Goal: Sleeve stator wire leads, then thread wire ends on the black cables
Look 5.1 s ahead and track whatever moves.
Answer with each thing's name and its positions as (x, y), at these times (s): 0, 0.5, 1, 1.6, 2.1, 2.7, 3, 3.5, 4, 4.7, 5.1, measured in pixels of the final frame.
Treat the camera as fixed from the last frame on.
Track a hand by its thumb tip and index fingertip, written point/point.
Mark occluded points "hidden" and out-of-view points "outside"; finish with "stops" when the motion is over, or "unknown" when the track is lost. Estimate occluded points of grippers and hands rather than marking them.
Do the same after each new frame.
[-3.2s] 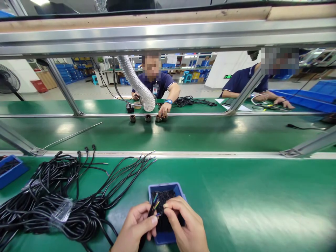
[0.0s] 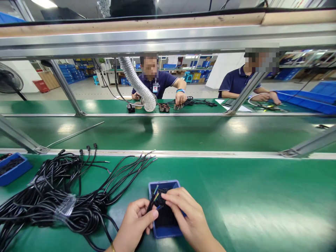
bunch of black cables with colored wire ends: (151, 204) (151, 207) (147, 206) (155, 205) (152, 202) (153, 202) (153, 204) (152, 202) (154, 204) (157, 209) (157, 209)
left hand: (161, 209)/(153, 215) (162, 211)/(156, 216) (162, 216)/(152, 213) (157, 206)/(156, 201) (160, 201)/(161, 206) (161, 204)/(156, 214) (161, 205)/(155, 216) (160, 204)/(156, 212) (160, 206)/(154, 214) (165, 214)/(158, 224) (164, 215)/(159, 223)
right hand: (171, 200)/(161, 197) (168, 205)/(161, 202) (163, 209)/(159, 212) (160, 203)/(161, 205) (166, 202)/(162, 205) (170, 204)/(163, 204) (171, 205)/(162, 205) (163, 203)/(157, 203) (163, 202)/(158, 203) (169, 200)/(167, 198) (171, 202)/(171, 206)

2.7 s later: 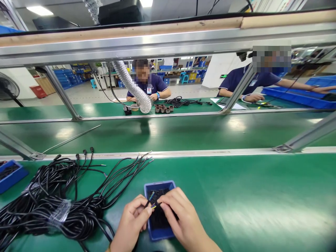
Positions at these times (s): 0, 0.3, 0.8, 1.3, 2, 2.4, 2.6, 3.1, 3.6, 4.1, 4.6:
bunch of black cables with colored wire ends: (148, 204) (147, 205) (146, 204) (148, 205) (152, 211) (151, 211) (151, 211) (150, 210) (151, 211) (147, 208) (148, 209)
left hand: (155, 206)/(151, 215) (155, 206)/(150, 217) (154, 205)/(151, 213) (154, 207)/(149, 216) (158, 215)/(153, 225) (158, 216)/(154, 224) (158, 217)/(155, 224) (156, 214)/(152, 220) (153, 215)/(150, 212) (147, 204)/(150, 206) (154, 207)/(149, 215)
right hand: (164, 205)/(157, 205) (165, 206)/(156, 207) (157, 204)/(151, 205) (157, 204)/(152, 205) (163, 201)/(160, 199) (164, 203)/(164, 207) (162, 204)/(162, 208) (159, 212)/(155, 215) (155, 223)/(151, 224) (155, 208)/(155, 209) (160, 202)/(158, 209)

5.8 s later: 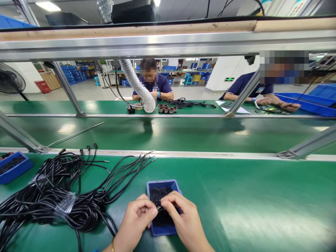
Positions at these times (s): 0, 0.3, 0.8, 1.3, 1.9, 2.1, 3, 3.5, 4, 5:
bunch of black cables with colored wire ends: hidden hidden hidden hidden hidden hidden (126, 175) hidden hidden (150, 204)
left hand: (159, 209)/(157, 216) (160, 207)/(158, 214) (161, 212)/(159, 222) (161, 210)/(158, 214) (160, 214)/(151, 209) (159, 214)/(149, 212) (140, 200)/(141, 188) unknown
right hand: (162, 200)/(162, 208) (161, 201)/(157, 208) (163, 203)/(159, 202) (162, 206)/(155, 202) (159, 214)/(153, 209) (162, 213)/(156, 211) (164, 244)/(167, 251) unknown

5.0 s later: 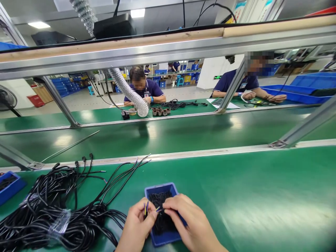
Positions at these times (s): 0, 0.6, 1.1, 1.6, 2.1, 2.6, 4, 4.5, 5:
left hand: (161, 209)/(154, 216) (159, 209)/(156, 217) (161, 211)/(159, 215) (162, 215)/(157, 219) (161, 214)/(157, 219) (160, 214)/(153, 212) (158, 212)/(154, 215) (159, 216)/(155, 217) (162, 215)/(156, 219)
right hand: (169, 208)/(163, 209) (166, 203)/(166, 199) (160, 208)/(163, 208) (166, 202)/(168, 200) (166, 208)/(166, 206) (162, 212)/(159, 213) (165, 206)/(163, 208) (164, 209)/(162, 210) (162, 212)/(160, 214)

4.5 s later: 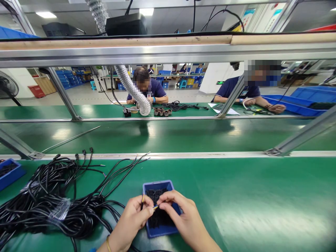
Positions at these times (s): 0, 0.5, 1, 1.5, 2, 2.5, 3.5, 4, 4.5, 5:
left hand: (156, 209)/(152, 210) (160, 208)/(153, 212) (157, 201)/(151, 208) (158, 202)/(152, 210) (159, 202)/(152, 211) (159, 204)/(154, 211) (158, 208)/(150, 204) (154, 217)/(149, 212) (152, 200)/(153, 203) (155, 206)/(152, 212)
right hand: (162, 203)/(159, 204) (159, 205)/(158, 207) (160, 200)/(156, 194) (163, 200)/(161, 199) (165, 203)/(162, 201) (161, 202)/(159, 203) (158, 206)/(154, 208) (157, 212)/(157, 213) (157, 202)/(153, 205) (164, 204)/(158, 205)

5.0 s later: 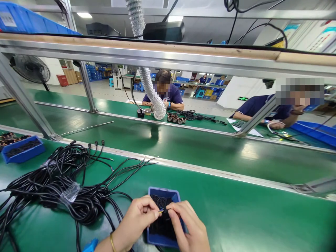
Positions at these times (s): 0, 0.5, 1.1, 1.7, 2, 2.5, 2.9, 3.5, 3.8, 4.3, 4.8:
bunch of black cables with colored wire ends: (158, 211) (159, 212) (159, 212) (159, 211) (160, 213) (157, 212) (158, 218) (130, 244) (130, 244) hidden hidden
bunch of black cables with colored wire ends: (125, 172) (125, 172) (125, 172) (125, 172) (125, 172) (125, 172) (125, 172) (122, 172) (144, 174) (169, 230) (162, 199)
left hand: (162, 212)/(157, 218) (164, 212)/(160, 217) (166, 213)/(161, 215) (166, 212)/(159, 216) (166, 215)/(159, 218) (160, 213)/(157, 211) (158, 223)/(157, 214) (125, 181)/(123, 171) (145, 177)/(142, 172) (174, 241)/(171, 235) (175, 205)/(167, 205)
right hand: (171, 212)/(165, 212) (171, 211)/(166, 213) (168, 212)/(164, 214) (171, 209)/(164, 203) (167, 209)/(163, 205) (167, 211)/(160, 202) (163, 216)/(161, 222) outside (163, 211)/(159, 209) (160, 201)/(158, 206) (163, 202)/(160, 206)

